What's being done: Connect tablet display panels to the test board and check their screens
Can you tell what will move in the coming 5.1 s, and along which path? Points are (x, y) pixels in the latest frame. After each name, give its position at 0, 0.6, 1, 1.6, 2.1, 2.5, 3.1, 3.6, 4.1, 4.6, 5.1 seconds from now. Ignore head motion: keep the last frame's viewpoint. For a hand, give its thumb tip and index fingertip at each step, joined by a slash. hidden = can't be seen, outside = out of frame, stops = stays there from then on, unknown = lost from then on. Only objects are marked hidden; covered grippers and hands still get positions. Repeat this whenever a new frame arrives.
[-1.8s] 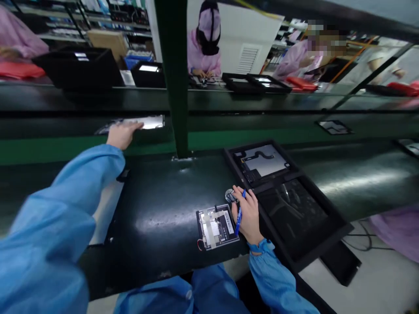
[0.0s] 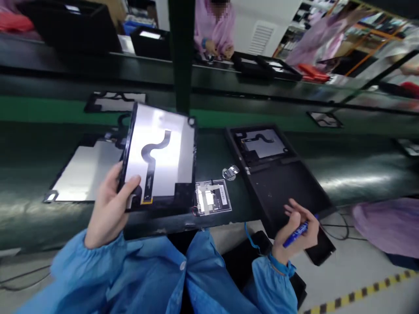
tablet display panel: (160, 159) (160, 185) (163, 183) (161, 184) (159, 185) (159, 185) (159, 185) (159, 185) (159, 185) (160, 187) (204, 177)
blue pen: (298, 233) (193, 213) (184, 211) (198, 195) (199, 200) (216, 195) (215, 197) (214, 198) (205, 196) (196, 201) (228, 189)
left hand: (146, 172)/(141, 158) (139, 198)/(137, 183) (143, 200)/(145, 186) (147, 190)/(148, 192) (174, 204)/(178, 197) (184, 196)/(187, 194) (185, 196)/(187, 194) (185, 198)/(188, 197) (187, 197)/(190, 196) (118, 211)/(124, 196) (167, 195)/(181, 187)
right hand: (294, 212)/(297, 207) (167, 202)/(178, 209) (159, 206)/(169, 213) (182, 176)/(179, 176) (179, 194)/(179, 183) (200, 185)/(201, 180) (202, 187)/(201, 186) (201, 187)/(201, 187) (192, 191)/(194, 185) (183, 222)/(181, 179) (213, 182)/(217, 158)

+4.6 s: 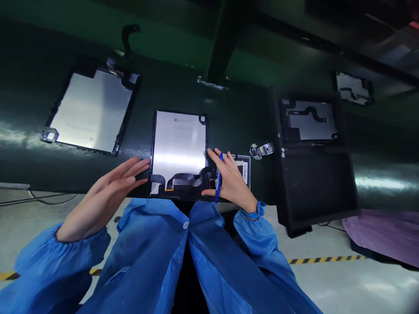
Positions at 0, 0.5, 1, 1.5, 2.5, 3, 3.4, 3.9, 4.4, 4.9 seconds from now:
tablet display panel: (179, 153) (241, 154) (163, 160) (164, 165) (178, 163) (184, 162) (187, 165) (191, 174) (183, 172) (191, 179)
blue pen: (219, 177) (277, 179) (254, 185) (248, 176) (249, 190) (222, 194) (254, 182) (272, 230) (306, 247) (267, 162)
clear protective film: hidden hidden hidden hidden hidden hidden (186, 166) (186, 173) (188, 189) (169, 178)
left hand: (133, 172)/(139, 156) (194, 169)/(213, 163) (126, 155)/(141, 145) (129, 158)/(142, 150) (141, 157)/(163, 154) (142, 158)/(167, 155) (143, 161)/(168, 161) (140, 171)/(168, 172) (126, 172)/(156, 174) (162, 172)/(179, 184)
right hand: (200, 195)/(207, 149) (258, 166)/(270, 132) (237, 166)/(238, 153) (243, 164)/(237, 163) (233, 172)/(245, 153) (195, 186)/(239, 147) (233, 160)/(245, 135) (229, 204)/(230, 209) (245, 202)/(245, 211) (223, 167)/(249, 95)

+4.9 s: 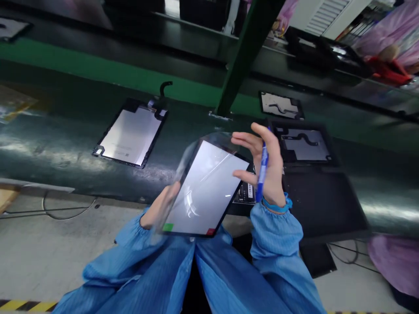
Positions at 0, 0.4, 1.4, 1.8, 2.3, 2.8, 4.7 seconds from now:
tablet display panel: (204, 188) (202, 189) (201, 190) (196, 188) (195, 182) (179, 171) (172, 169)
blue pen: (263, 167) (248, 150) (249, 150) (258, 149) (207, 187) (255, 186) (263, 181)
clear protective film: (195, 179) (168, 147) (171, 142) (199, 182) (196, 179) (181, 169) (172, 166)
left hand: (184, 179)/(195, 192) (178, 171)/(190, 168) (178, 170)/(190, 168) (174, 172)/(187, 169) (174, 171)/(189, 168) (154, 166)/(165, 162) (148, 160)/(158, 160)
right hand: (234, 171)/(248, 127) (238, 139)/(234, 120) (239, 136)/(230, 126) (254, 134)/(239, 131) (190, 191)/(187, 176) (247, 174)/(243, 171) (257, 172)/(266, 158)

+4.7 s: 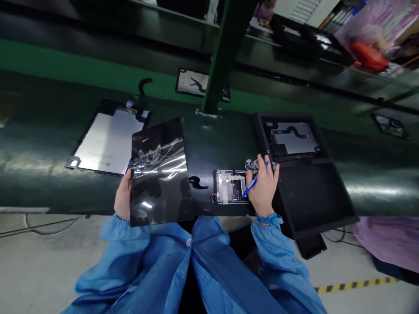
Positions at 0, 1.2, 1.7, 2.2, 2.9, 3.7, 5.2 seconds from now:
tablet display panel: (160, 174) outside (337, 50) (228, 97) stops
tablet display panel: (293, 139) (293, 139) (293, 139) (293, 139) (298, 144) (207, 151) (181, 168)
blue pen: (255, 180) outside (302, 104) (358, 133) (308, 231) (283, 218) (215, 183)
left hand: (132, 168)/(144, 166) (172, 195)/(177, 181) unknown
right hand: (249, 170)/(256, 155) outside (309, 92)/(302, 91) (353, 129)/(353, 127) (311, 219)/(311, 214) (275, 200)/(278, 195) (189, 170)/(195, 172)

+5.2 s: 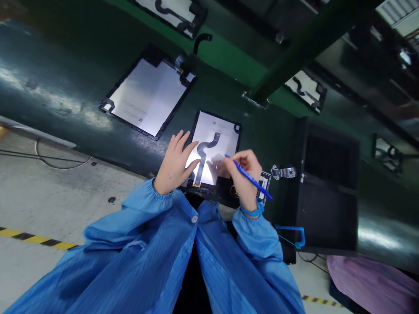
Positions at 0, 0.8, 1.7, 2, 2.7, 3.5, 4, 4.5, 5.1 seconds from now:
tablet display panel: (213, 151) (212, 152) (212, 152) (212, 152) (212, 152) (212, 152) (209, 158) (277, 174) (194, 160)
blue pen: (250, 179) (286, 190) (263, 190) (263, 190) (260, 187) (253, 184) (241, 192) (310, 209) (281, 203)
left hand: (202, 160)/(200, 144) (247, 177)/(248, 171) (235, 178)/(237, 177) (234, 179)/(237, 178) (234, 178)/(235, 178) (233, 178)/(238, 178) (179, 172)/(178, 151) (256, 197)/(262, 193) (185, 141)/(188, 139)
right hand: (226, 156)/(230, 161) (255, 175)/(267, 183) (255, 173)/(254, 174) (254, 174)/(253, 174) (247, 176)/(251, 174) (242, 176)/(247, 171) (220, 204)/(235, 163) (293, 193)/(305, 162) (270, 180)/(271, 167)

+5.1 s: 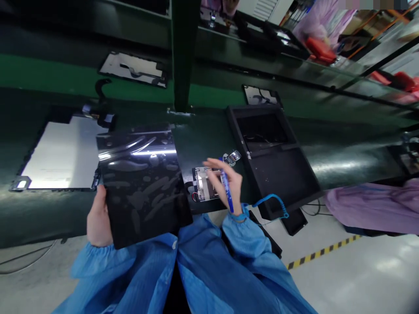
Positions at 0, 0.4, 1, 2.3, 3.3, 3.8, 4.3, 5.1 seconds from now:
tablet display panel: (144, 186) (139, 188) (161, 185) hidden (174, 187) (174, 194) (169, 188) (174, 193)
blue pen: (227, 186) (226, 183) (218, 192) (229, 166) (243, 188) (259, 217) (254, 214) (217, 143)
clear protective film: (144, 186) (139, 188) (159, 185) hidden (173, 187) (173, 190) (173, 191) (123, 150)
left hand: (108, 178)/(124, 172) (98, 186)/(113, 175) (121, 185)/(139, 173) unknown
right hand: (209, 172)/(206, 160) (217, 172)/(214, 176) (200, 183)/(207, 158) (213, 147)/(210, 145) (224, 167)/(223, 155) (227, 204)/(219, 208) (210, 199)/(214, 199) (201, 130)/(192, 112)

